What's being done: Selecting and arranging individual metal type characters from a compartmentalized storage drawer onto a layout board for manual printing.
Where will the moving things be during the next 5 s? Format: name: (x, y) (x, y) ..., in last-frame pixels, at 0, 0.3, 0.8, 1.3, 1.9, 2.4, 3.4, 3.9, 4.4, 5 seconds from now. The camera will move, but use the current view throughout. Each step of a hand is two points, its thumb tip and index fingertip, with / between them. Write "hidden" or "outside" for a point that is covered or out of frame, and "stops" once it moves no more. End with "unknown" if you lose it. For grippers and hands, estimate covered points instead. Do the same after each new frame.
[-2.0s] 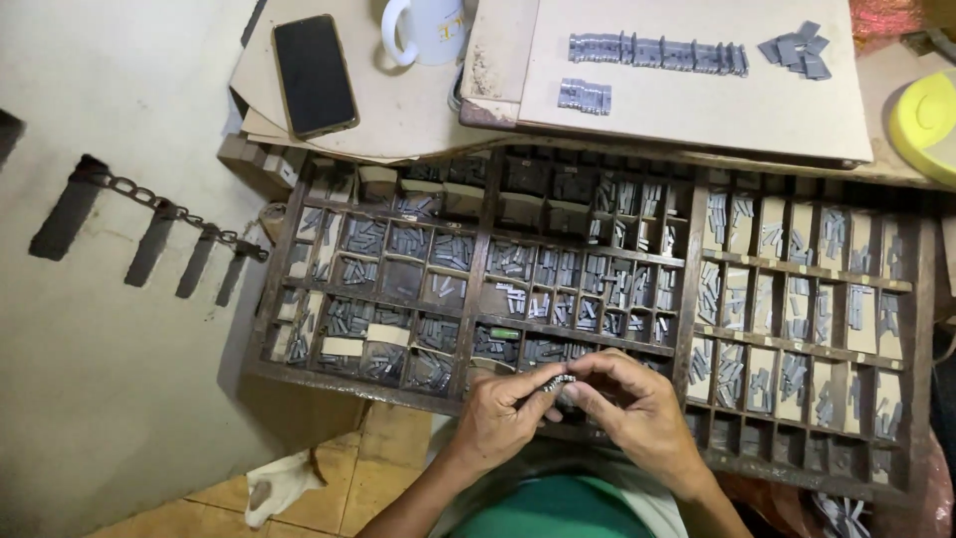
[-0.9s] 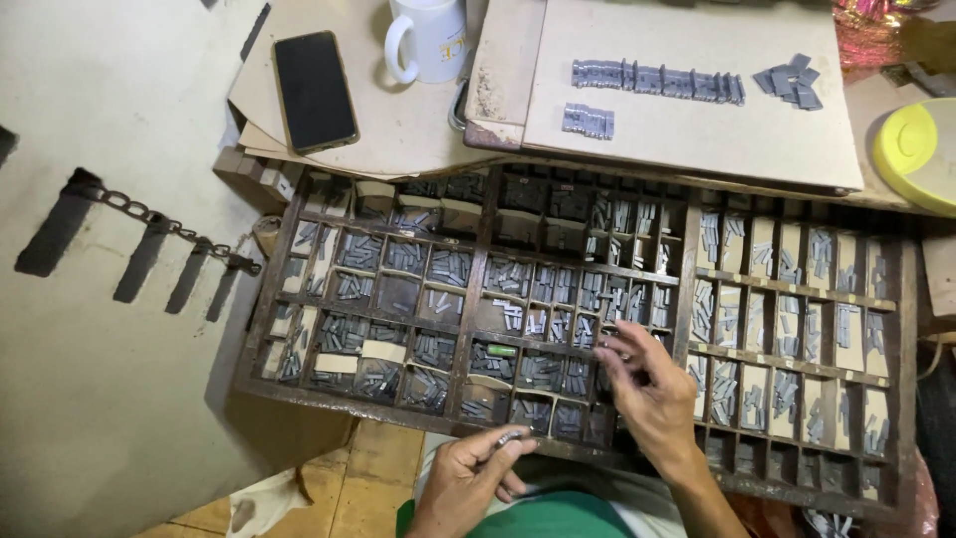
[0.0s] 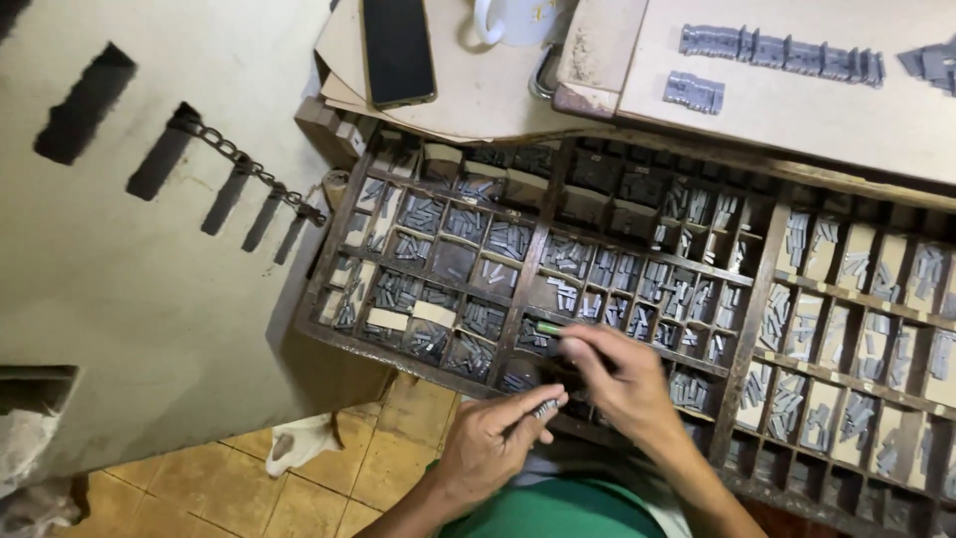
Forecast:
small row of metal type: (545, 408) (562, 404) (555, 400) (533, 384) (550, 414) (536, 413) (534, 375) (482, 346) (491, 349) (493, 345)
left hand: (548, 414)/(562, 387) (554, 408)/(569, 379) (557, 406)/(569, 381) (545, 391)/(558, 380) (561, 425)/(573, 396) (544, 421)/(557, 385) (533, 384)/(543, 349) (487, 350)/(490, 320) (492, 353)/(495, 323) (498, 347)/(503, 319)
right hand: (571, 352)/(558, 335) (578, 414)/(572, 384) (581, 396)/(572, 392) (740, 228)/(741, 224) (501, 284)/(495, 282) (398, 281)/(387, 257) (547, 376)/(532, 364) (537, 379)/(524, 369) (433, 178)/(428, 174) (477, 213)/(482, 175)

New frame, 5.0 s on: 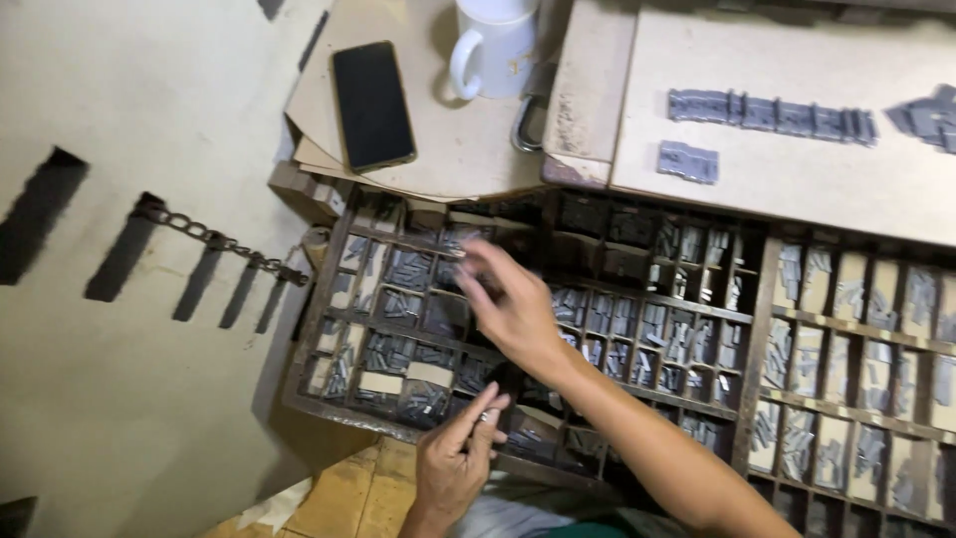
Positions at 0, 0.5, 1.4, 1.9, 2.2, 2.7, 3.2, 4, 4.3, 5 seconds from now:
small row of metal type: (485, 415) (490, 415) (539, 425) (548, 440) hidden hidden hidden hidden hidden hidden
short block of metal type: (687, 161) (687, 161) (687, 161) (687, 161) (687, 161) (687, 161) (687, 161) (695, 166) (692, 174) (601, 422)
left hand: (492, 419)/(494, 386) (511, 422)/(513, 390) (541, 439)/(543, 395) (545, 447)/(549, 399) (479, 400)/(472, 371) (485, 400)/(486, 379) (488, 404)/(488, 378) (520, 396)/(519, 367) (604, 307)/(594, 260) (611, 434)/(613, 398)
right hand: (459, 282)/(460, 244) (576, 355)/(603, 308) (571, 423)/(550, 407) (553, 450)/(546, 438) (676, 415)/(675, 394) (698, 407)/(703, 379) (742, 353)/(755, 333) (677, 183)/(714, 173) (698, 202)/(735, 198) (622, 436)/(611, 409)

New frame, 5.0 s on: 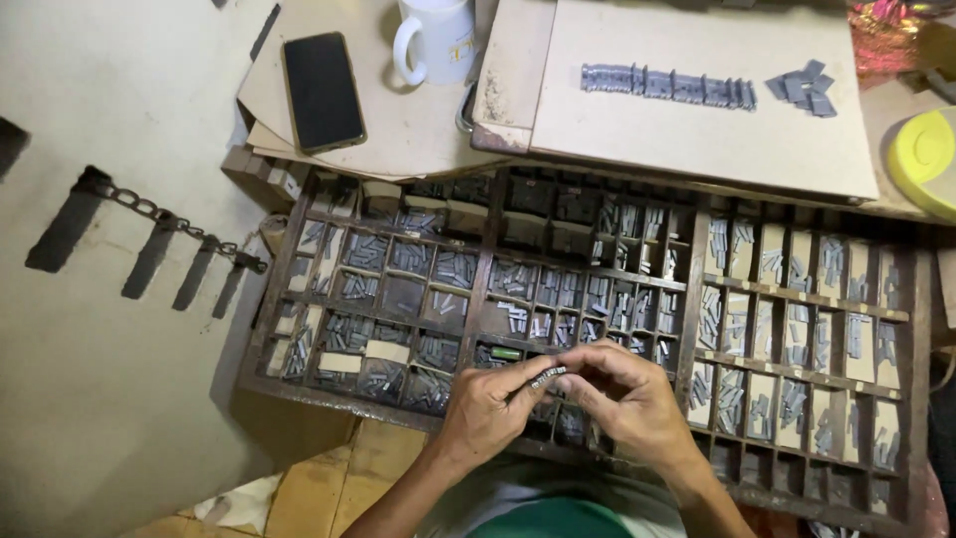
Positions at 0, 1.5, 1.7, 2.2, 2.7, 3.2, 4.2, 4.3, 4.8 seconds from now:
short block of metal type: (547, 377) (444, 383) (453, 387) (462, 391) (456, 387) (451, 382) (442, 365) (459, 364) (516, 397)
left hand: (555, 385)/(556, 353) (455, 385)/(466, 376) (465, 393)/(476, 376) (473, 399)/(478, 375) (468, 395)/(478, 376) (463, 386)/(475, 379) (449, 368)/(461, 350) (466, 369)/(477, 348) (517, 406)/(524, 372)
right hand: (564, 385)/(554, 362) (494, 420)/(493, 408) (553, 404)/(543, 394) (643, 395)/(673, 365) (638, 377)/(667, 349) (607, 349)/(615, 337) (460, 280)/(449, 276) (495, 322)/(483, 315) (529, 402)/(523, 379)

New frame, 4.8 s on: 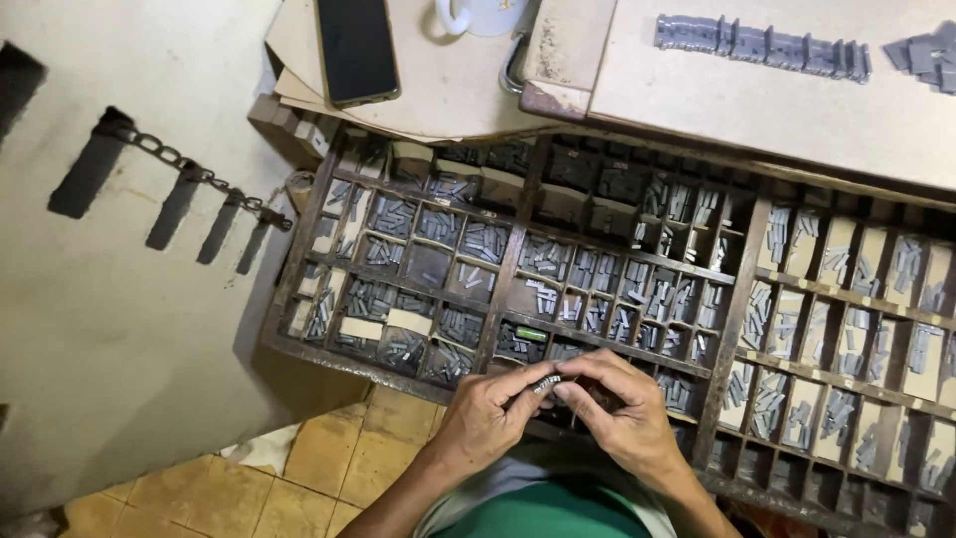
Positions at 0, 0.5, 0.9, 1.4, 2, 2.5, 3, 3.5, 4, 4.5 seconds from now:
short block of metal type: (545, 384) (539, 387) (510, 438) (517, 448) (530, 451) (537, 452) (556, 413) (565, 419) (530, 434) (522, 454)
left hand: (545, 393)/(556, 358) (531, 396)/(548, 359) (522, 442)/(532, 436) (531, 446)/(541, 441) (550, 456)/(562, 447) (551, 456)/(566, 443) (555, 419)/(575, 392) (560, 425)/(581, 388) (538, 444)/(550, 420) (531, 460)/(548, 431)
right hand: (560, 390)/(555, 366) (546, 393)/(542, 377) (486, 361)/(479, 358) (544, 363)/(533, 347) (629, 403)/(663, 366) (659, 356)/(685, 328) (654, 376)/(653, 359) (574, 427)/(567, 405) (567, 395)/(557, 389) (451, 263)/(443, 278)

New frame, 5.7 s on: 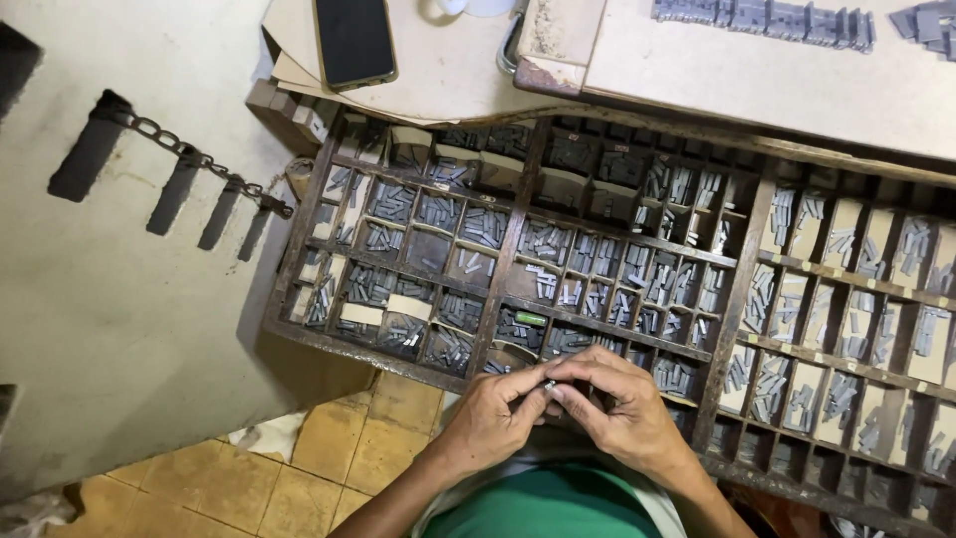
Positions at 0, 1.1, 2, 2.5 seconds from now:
left hand: (548, 393)/(565, 358) (518, 356)/(517, 330) (523, 361)/(525, 344) (527, 364)/(528, 346)
right hand: (556, 393)/(546, 371) (599, 231)/(597, 219) (429, 249)/(425, 237) (519, 309)/(536, 260)

